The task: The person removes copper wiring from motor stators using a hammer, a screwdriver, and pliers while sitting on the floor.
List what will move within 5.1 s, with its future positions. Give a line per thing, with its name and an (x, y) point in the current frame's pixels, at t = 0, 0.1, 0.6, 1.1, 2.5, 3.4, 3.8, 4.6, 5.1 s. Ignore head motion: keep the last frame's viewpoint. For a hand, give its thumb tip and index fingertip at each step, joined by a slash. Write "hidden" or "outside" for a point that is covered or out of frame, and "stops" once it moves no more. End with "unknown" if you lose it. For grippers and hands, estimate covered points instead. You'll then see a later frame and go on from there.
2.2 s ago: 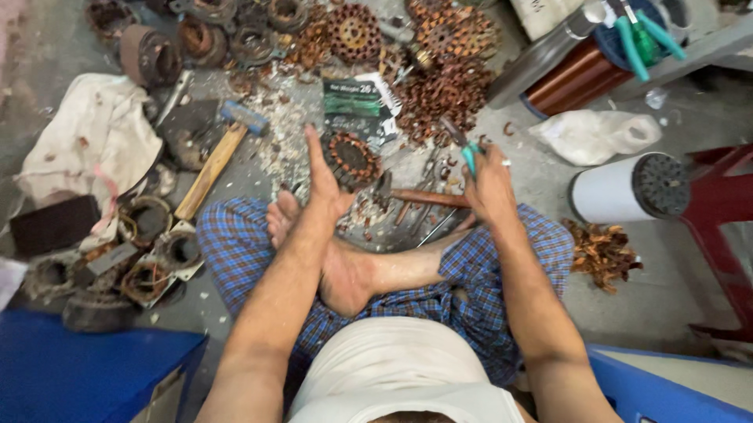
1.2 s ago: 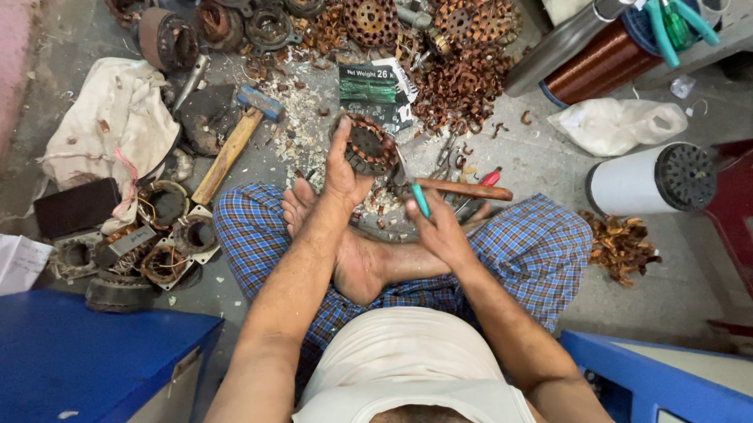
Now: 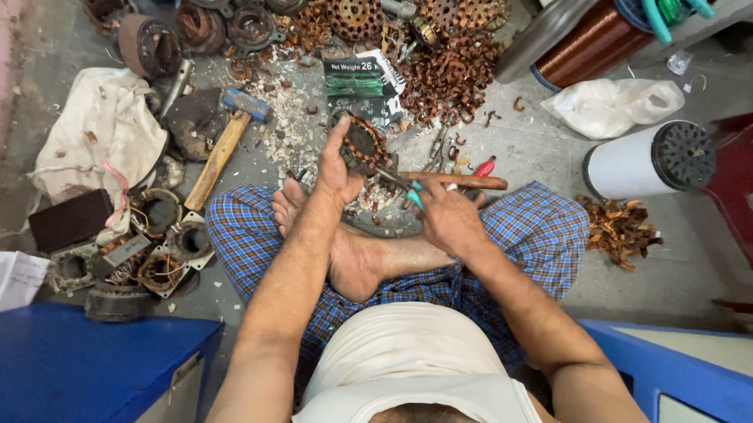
teal-handled long-nose pliers: (411, 189) (411, 185) (404, 185) (411, 187) (472, 113) (403, 180) (391, 186) (473, 120) (412, 172)
left hand: (344, 118)/(367, 124) (350, 119)/(369, 126) (355, 125)/(365, 122) (374, 137)/(381, 111) (316, 107)/(360, 112) (347, 120)/(365, 126) (340, 120)/(364, 121) (338, 110)/(366, 118) (341, 115)/(364, 124)
right hand: (417, 211)/(424, 200) (430, 205)/(429, 187) (403, 206)/(416, 193) (424, 185)/(418, 211) (476, 141)/(474, 120) (402, 202)/(410, 190) (404, 183)/(394, 197) (473, 137)/(477, 129) (424, 187)/(422, 173)

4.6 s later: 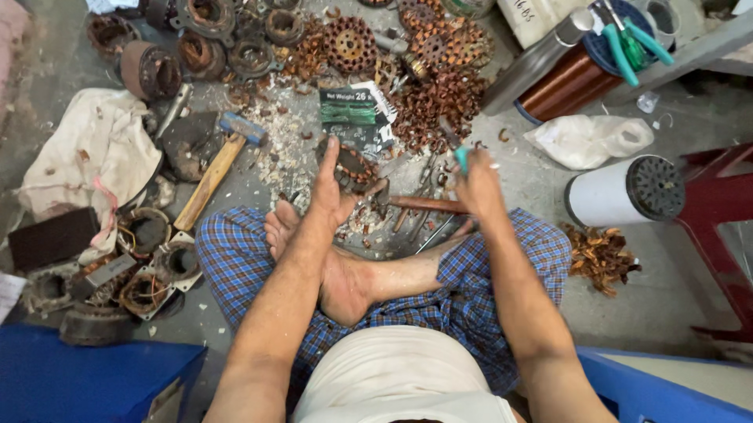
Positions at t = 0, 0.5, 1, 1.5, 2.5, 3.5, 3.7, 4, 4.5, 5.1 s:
teal-handled long-nose pliers: (458, 150) (402, 198) (394, 206) (390, 217) (452, 130) (387, 209) (384, 209) (430, 174) (465, 141) (480, 126)
left hand: (332, 140)/(358, 148) (334, 145)/(356, 154) (366, 161)/(345, 137) (347, 149)/(377, 152) (310, 145)/(338, 146) (334, 145)/(344, 140) (350, 160)/(321, 135) (320, 148)/(353, 146) (309, 146)/(349, 150) (314, 141)/(339, 148)
right hand: (458, 166)/(462, 159) (413, 213)/(411, 200) (392, 217)/(396, 215) (406, 223)/(399, 237) (456, 156)/(458, 137) (384, 228)/(389, 221) (378, 224)/(381, 226) (427, 186)/(415, 195) (468, 168)/(470, 148) (479, 150)/(484, 138)

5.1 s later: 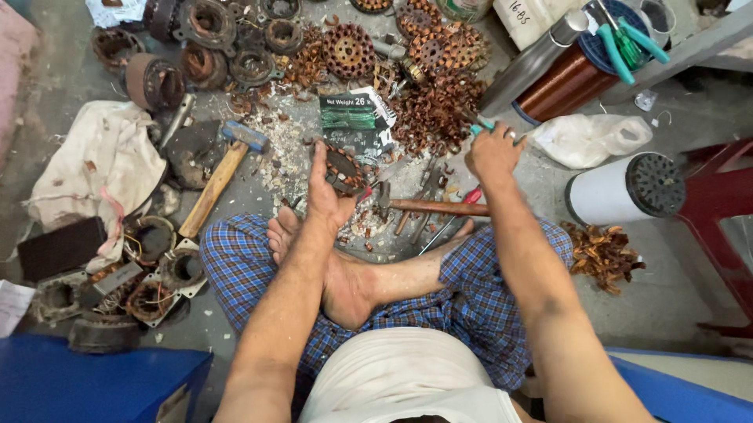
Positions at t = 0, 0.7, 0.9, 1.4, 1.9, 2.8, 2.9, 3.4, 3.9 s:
teal-handled long-nose pliers: (480, 125) (482, 122) (439, 168) (390, 200) (388, 206) (482, 97) (479, 114) (399, 193) (383, 209)
left hand: (316, 140)/(341, 147) (314, 145)/(337, 144) (322, 146)/(343, 147) (341, 147)/(349, 144) (345, 154)/(332, 130) (315, 143)/(344, 148) (312, 143)/(339, 144) (318, 142)/(350, 149) (326, 147)/(340, 145)
right hand: (479, 148)/(484, 136) (481, 143)/(485, 132) (449, 186)/(440, 167) (395, 217)/(395, 207) (396, 208)/(386, 224) (471, 127)/(486, 96) (479, 140)/(485, 115) (418, 209)/(408, 196) (382, 225)/(385, 217)

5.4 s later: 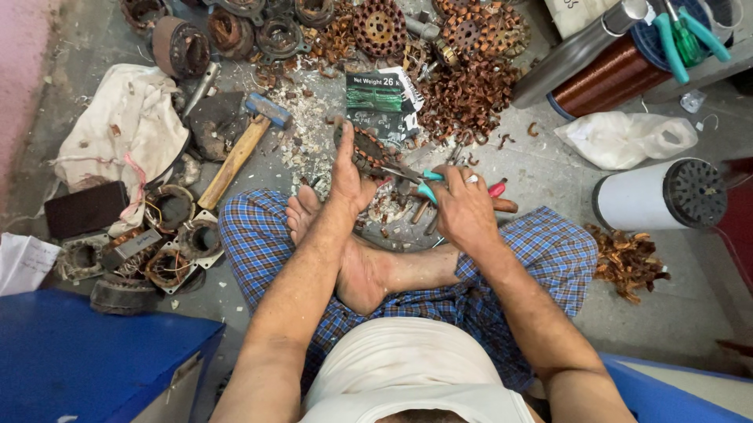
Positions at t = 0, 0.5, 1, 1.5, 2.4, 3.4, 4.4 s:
teal-handled long-nose pliers: (421, 180) (406, 191) (403, 188) (519, 103) (405, 176) (400, 192) (392, 191)
left hand: (343, 125)/(373, 133) (358, 122)/(370, 120) (350, 119)/(381, 116) (318, 115)/(355, 112) (324, 117)/(354, 116) (340, 119)/(365, 119) (335, 121)/(354, 103)
right hand: (444, 195)/(432, 182) (400, 209)/(409, 204) (421, 192)/(411, 206) (502, 124)/(499, 116) (435, 196)/(421, 182) (399, 208)/(405, 200) (389, 201)/(378, 210)

